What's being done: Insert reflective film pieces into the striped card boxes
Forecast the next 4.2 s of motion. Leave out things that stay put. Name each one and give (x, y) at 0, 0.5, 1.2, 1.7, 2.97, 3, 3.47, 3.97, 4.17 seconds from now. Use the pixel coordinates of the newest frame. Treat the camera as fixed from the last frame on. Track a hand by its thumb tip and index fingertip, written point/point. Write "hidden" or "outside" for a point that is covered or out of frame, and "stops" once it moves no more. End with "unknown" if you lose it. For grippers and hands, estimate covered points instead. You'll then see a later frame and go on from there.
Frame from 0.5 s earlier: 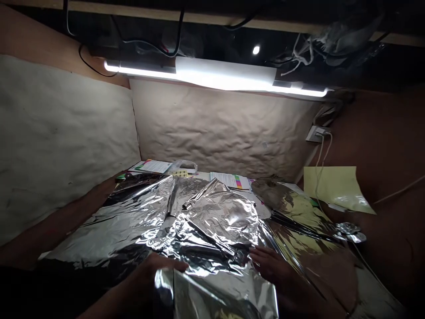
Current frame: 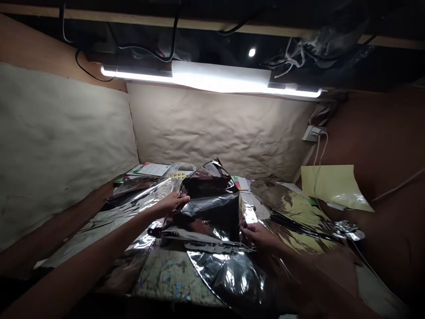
silver reflective film sheet: (209, 208) (212, 210) (208, 216) (213, 214) (239, 243) stops
left hand: (191, 197)/(182, 206) (195, 205)/(192, 189) (206, 193)/(202, 188) (220, 188)/(214, 186) (221, 246)/(211, 258) (221, 243)/(212, 255) (210, 267)/(219, 229) (233, 257)/(238, 230) (237, 261)/(242, 232)
right hand: (240, 229)/(246, 241) (243, 220)/(245, 203) (221, 246)/(219, 225) (225, 240)/(228, 215) (260, 263)/(263, 267) (259, 264)/(263, 265) (263, 261)/(256, 237) (264, 264)/(256, 237) (264, 269)/(255, 237)

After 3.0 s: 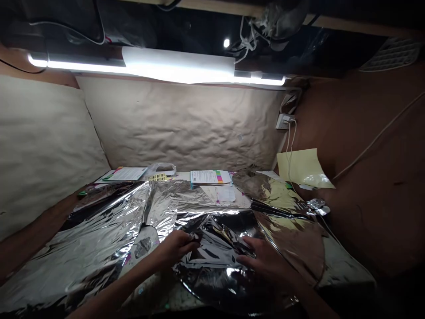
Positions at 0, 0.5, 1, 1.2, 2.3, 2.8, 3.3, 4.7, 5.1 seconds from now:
silver reflective film sheet: (218, 239) (216, 242) (218, 241) (218, 241) (214, 240) (214, 231) (221, 232) (208, 265) (211, 243)
left hand: (199, 243)/(191, 257) (189, 270)/(198, 228) (212, 255)/(217, 227) (217, 258)/(222, 227) (192, 270)/(199, 265) (192, 231)/(184, 238) (212, 237)/(210, 218) (183, 300)/(201, 276) (201, 252)/(197, 229)
right hand: (238, 257)/(242, 256) (241, 253)/(235, 230) (243, 255)/(235, 230) (243, 260)/(234, 230) (241, 257)/(234, 257) (240, 230)/(245, 237) (238, 227)/(239, 231) (220, 302)/(207, 287) (218, 242)/(217, 236)

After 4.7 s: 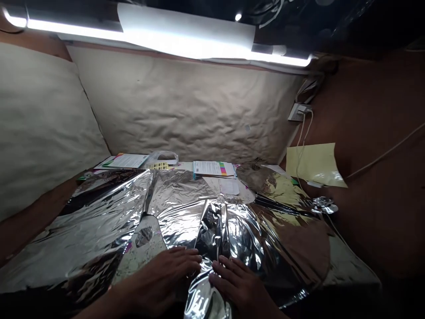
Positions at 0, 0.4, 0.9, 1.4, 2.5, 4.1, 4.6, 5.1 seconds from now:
silver reflective film sheet: (211, 257) (214, 235) (217, 245) (219, 273) (216, 246) hidden (243, 173) (230, 187)
white card box with colorful stripe: hidden hidden hidden hidden (213, 168) (213, 168) (213, 178) (207, 198)
left hand: (185, 289)/(204, 267) (204, 243)/(199, 219) (202, 271)/(200, 230) (208, 300)/(215, 250) (205, 248)/(200, 238) (209, 201)/(216, 183) (195, 191)/(203, 183) (195, 214)/(203, 206)
right hand: (222, 293)/(209, 278) (222, 234)/(221, 228) (230, 252)/(237, 224) (242, 308)/(246, 254) (229, 251)/(230, 242) unknown

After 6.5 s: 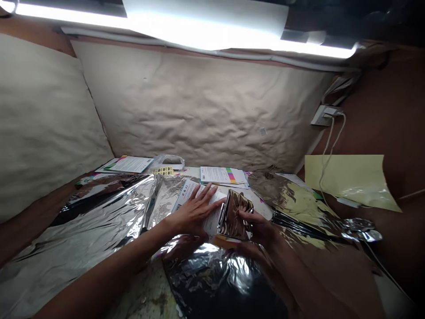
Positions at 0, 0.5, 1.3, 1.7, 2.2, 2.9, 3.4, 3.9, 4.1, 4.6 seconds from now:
silver reflective film sheet: (236, 215) (244, 198) (243, 211) hidden hidden hidden hidden hidden hidden hidden
white card box with colorful stripe: (203, 211) (198, 196) (210, 210) (203, 206) (204, 216) (209, 240) (211, 269) (213, 272) (212, 276) (207, 282)
left hand: (208, 237)/(224, 200) (208, 212)/(216, 181) (213, 225)/(231, 200) (222, 227)/(211, 186) (226, 237)/(222, 197) (231, 248)/(232, 212) (220, 253)/(227, 233) (223, 258)/(223, 239) (223, 260)/(222, 240) (223, 264)/(220, 243)
right hand: (238, 213)/(232, 209) (245, 198)/(245, 193) (227, 220)/(220, 220) (236, 203)/(242, 191) (228, 215)/(233, 197) (230, 226)/(225, 215) (230, 236)/(221, 224) (237, 219)/(241, 220) (240, 226)/(244, 226) (234, 244)/(224, 231)

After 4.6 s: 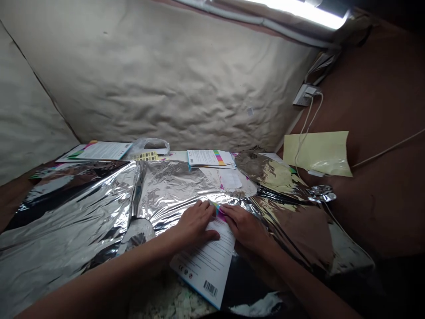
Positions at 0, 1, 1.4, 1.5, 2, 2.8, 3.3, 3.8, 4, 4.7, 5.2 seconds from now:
white card box with colorful stripe: (206, 253) (205, 253) (205, 240) (201, 239) (194, 228) (202, 223) (204, 214) (213, 218) (214, 206) (279, 160) (281, 162)
left hand: (218, 236)/(214, 219) (218, 220)/(212, 190) (221, 207)/(220, 205) (219, 207)/(219, 204) (214, 199)/(211, 195) (215, 200)/(212, 192) (211, 182)/(213, 183) (218, 201)/(222, 203) (217, 191)/(221, 194) (222, 203)/(221, 194) (228, 205)/(226, 198)
right hand: (227, 218)/(217, 208) (227, 227)/(226, 205) (224, 205)/(222, 200) (221, 202)/(216, 199) (218, 195)/(209, 194) (224, 198)/(214, 195) (237, 173)/(225, 178) (251, 184)/(233, 187) (253, 196)/(232, 195) (294, 162)/(291, 165) unknown

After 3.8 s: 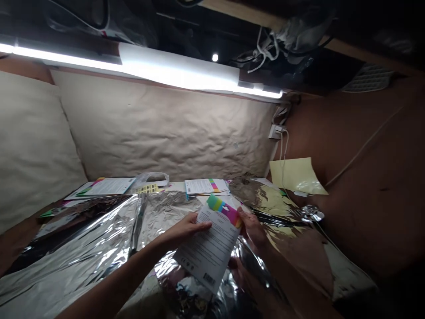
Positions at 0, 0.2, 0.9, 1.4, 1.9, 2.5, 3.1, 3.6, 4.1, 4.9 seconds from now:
white card box with colorful stripe: (210, 243) (210, 231) (267, 185) (269, 186) (269, 186) (269, 186) (269, 186) hidden hidden hidden
rounded silver reflective film sheet: (246, 269) (246, 269) (246, 269) (246, 269) (254, 265) (237, 264) (206, 262) (159, 275) stops
large silver reflective film sheet: (73, 253) (73, 253) (73, 253) (73, 253) (73, 253) (73, 253) (73, 253) outside outside outside
left hand: (212, 223)/(217, 227) (211, 214)/(216, 219) (217, 226)/(217, 220) (223, 229)/(222, 223) (229, 239)/(229, 236) (221, 191)/(220, 199) (165, 225)/(161, 217) outside outside unknown
right hand: (239, 206)/(226, 211) (242, 217)/(225, 218) (279, 186)/(277, 188) unknown

